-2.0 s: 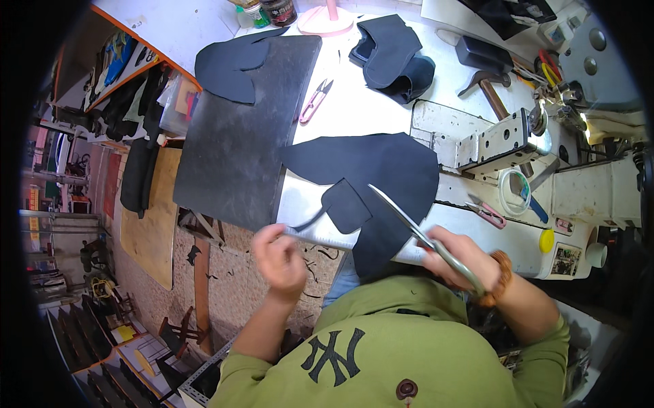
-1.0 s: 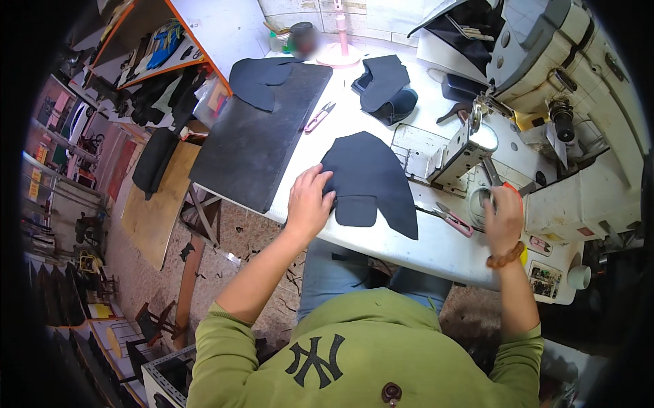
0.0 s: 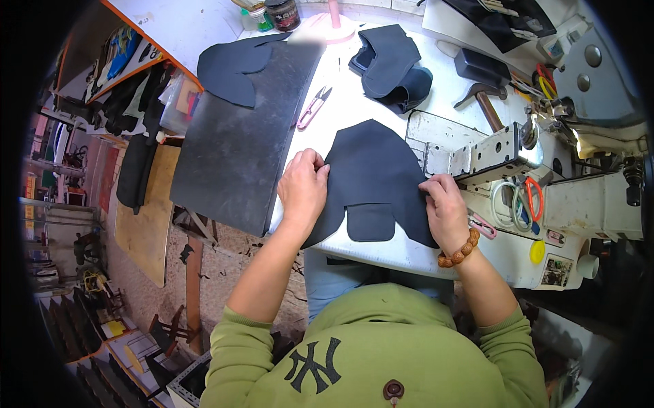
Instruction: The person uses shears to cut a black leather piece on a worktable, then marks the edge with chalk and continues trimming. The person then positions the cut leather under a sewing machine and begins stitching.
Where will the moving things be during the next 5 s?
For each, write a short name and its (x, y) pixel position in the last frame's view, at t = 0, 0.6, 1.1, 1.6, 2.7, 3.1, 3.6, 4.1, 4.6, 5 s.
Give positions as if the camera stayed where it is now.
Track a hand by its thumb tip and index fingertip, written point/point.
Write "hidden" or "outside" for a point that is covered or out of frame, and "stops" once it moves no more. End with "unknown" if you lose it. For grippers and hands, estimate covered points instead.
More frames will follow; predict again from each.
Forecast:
left hand: (323, 168)/(316, 167) (364, 199)/(367, 195) (356, 191)/(362, 184) (377, 235)/(373, 202) (360, 217)/(361, 211) (363, 212)/(362, 204) (356, 201)/(354, 187) (318, 205)/(317, 186) (315, 197)/(318, 187) (314, 198)/(314, 188)
right hand: (430, 197)/(422, 186) (386, 222)/(377, 204) (385, 212)/(382, 195) (397, 242)/(390, 231) (425, 214)/(420, 200) (425, 218)/(423, 202) (412, 223)/(418, 199) (420, 206)/(417, 188) stops

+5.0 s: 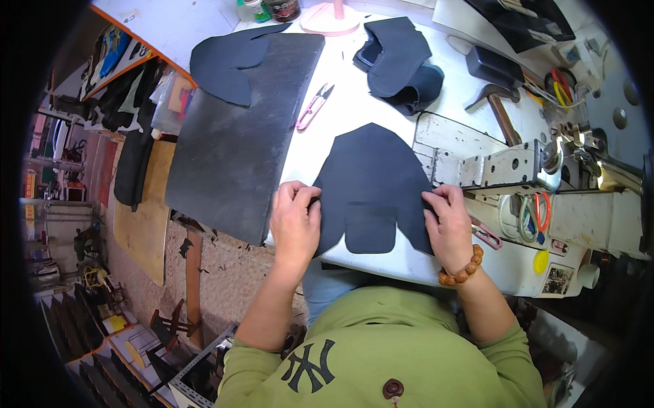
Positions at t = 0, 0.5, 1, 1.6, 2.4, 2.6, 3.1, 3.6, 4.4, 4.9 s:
roll of thin white tape: (513, 215) (514, 212) (508, 212) (420, 253) (415, 252) (422, 244) (397, 239) (396, 240) (421, 238) (417, 242)
short white tape backing strip: hidden hidden hidden hidden (400, 216) (401, 200) (362, 212) (362, 213) (373, 211) (374, 211)
left hand: (315, 204)/(315, 193) (361, 219)/(372, 194) (363, 243)/(371, 227) (397, 266)/(396, 239) (370, 231)/(355, 190) (359, 233)/(363, 208) (354, 238)/(360, 223) (354, 238)/(360, 223) (356, 241)/(361, 220) (360, 239)/(377, 211)
right hand: (429, 212)/(426, 194) (507, 220)/(509, 211) (511, 194)/(513, 195) (413, 250)/(421, 228) (418, 230)/(415, 229) (416, 210)/(415, 216) (378, 212)/(383, 221) (375, 212)/(378, 223) (394, 211)/(407, 214) (401, 208)/(408, 211)

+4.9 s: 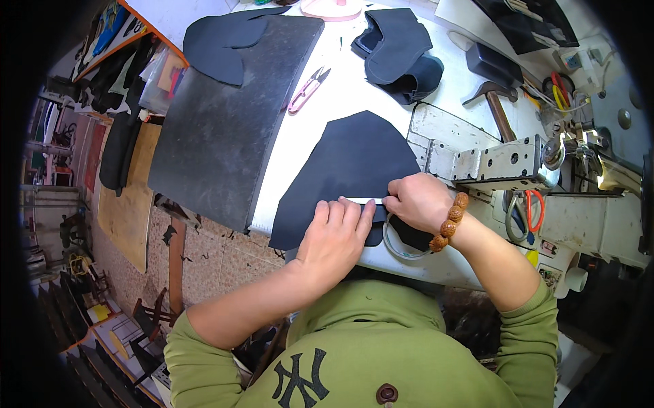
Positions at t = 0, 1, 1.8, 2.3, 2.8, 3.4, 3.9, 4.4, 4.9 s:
roll of thin white tape: (407, 235) (473, 224) (480, 227) stops
short white tape backing strip: (364, 201) (361, 200) hidden hidden hidden (243, 187) hidden hidden hidden
left hand: (348, 229)/(367, 201) (345, 237)/(357, 207) (371, 202)/(371, 199) (373, 199)/(372, 196) (374, 203)/(374, 197) (235, 184)/(233, 178) (343, 215)/(338, 187) (387, 249)/(377, 198) (372, 207)/(358, 159)
right hand: (392, 199)/(399, 203) (471, 226)/(475, 203) (382, 246)/(381, 215) (382, 244)/(381, 213) (382, 244)/(382, 214) (382, 241)/(381, 213) (383, 209)/(386, 190) (414, 235)/(414, 218) (508, 241)/(515, 226)

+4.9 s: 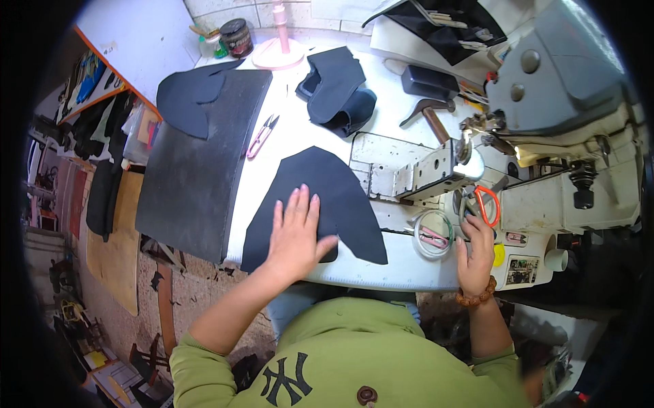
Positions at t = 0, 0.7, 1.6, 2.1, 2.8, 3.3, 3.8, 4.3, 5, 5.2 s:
black leather shoe upper with tongue: (312, 202) (352, 198) (295, 219) (295, 223) (323, 197) (326, 198) (375, 246) (316, 202) (313, 215) (318, 219)
large shears with red and grey handles: (478, 202) (473, 197) (489, 242) (450, 270) (422, 289) (417, 289) (433, 304) (415, 303) (406, 312) (399, 304)
left hand: (329, 231)/(310, 191) (323, 179)/(327, 168) (320, 232)/(314, 185) (296, 195)/(299, 179) (366, 197)/(372, 194) (306, 177)/(294, 149) (323, 232)/(317, 216) (316, 212)/(294, 179) (344, 267)/(346, 229) (358, 277)/(359, 237)
right hand: (464, 240)/(467, 225) (481, 225)/(484, 198) (467, 259)/(489, 235) (431, 288)/(450, 262) (408, 310)/(420, 284) (400, 311)/(412, 287) (414, 322)/(428, 300) (405, 324)/(412, 300) (397, 330)/(400, 312) (391, 322)/(394, 305)

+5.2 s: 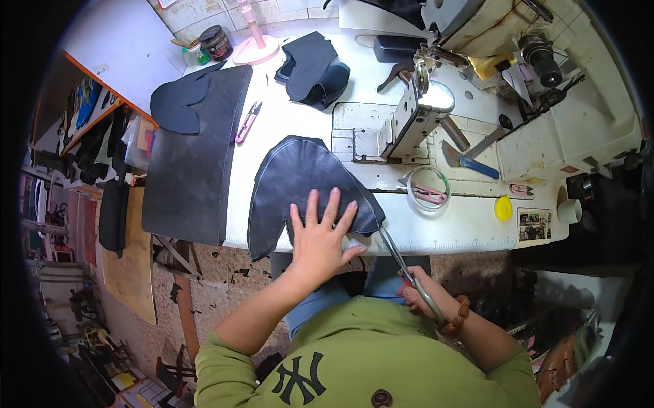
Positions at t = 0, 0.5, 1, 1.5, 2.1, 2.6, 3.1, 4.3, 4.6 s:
black leather shoe upper with tongue: (307, 189) (306, 189) (306, 189) (308, 194) (308, 193) (305, 197) (309, 199) (314, 201) (330, 206)
large shears with red and grey handles: (406, 271) (406, 269) (399, 259) (393, 255) (391, 256) (401, 276) (382, 251) (389, 257) (396, 256)
left hand: (359, 247)/(353, 205) (363, 236)/(373, 223) (363, 238)/(374, 226) (363, 250)/(374, 237) (349, 246)/(367, 220) (348, 251)/(361, 223) (358, 261)/(366, 233) (349, 258)/(355, 240) (310, 229)/(316, 225)
right hand: (400, 293)/(403, 275) (406, 292)/(403, 277) (395, 278)/(396, 270) (393, 264)/(384, 265) (391, 266)/(383, 273) (402, 283)/(391, 285) (380, 253)/(376, 271) (387, 255)/(379, 267) (399, 258)/(385, 264)

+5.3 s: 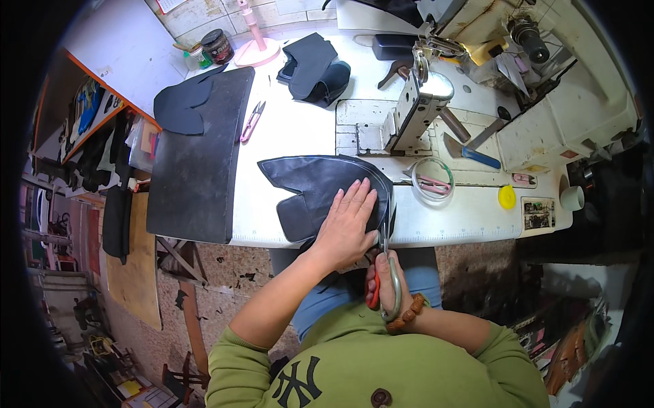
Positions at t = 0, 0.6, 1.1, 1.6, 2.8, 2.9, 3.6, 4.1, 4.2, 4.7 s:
black leather shoe upper with tongue: (335, 198) (334, 197) (333, 197) (334, 201) (322, 201) (321, 201) (324, 202) (324, 202) (324, 202) (327, 209)
right hand: (379, 252)/(372, 260) (382, 251)/(371, 264) (389, 256)/(377, 266) (390, 243)/(382, 260) (394, 249)/(382, 260) (393, 248)/(381, 260) (390, 261)/(382, 272) (389, 254)/(378, 264) (390, 256)/(387, 271) (390, 254)/(381, 263)

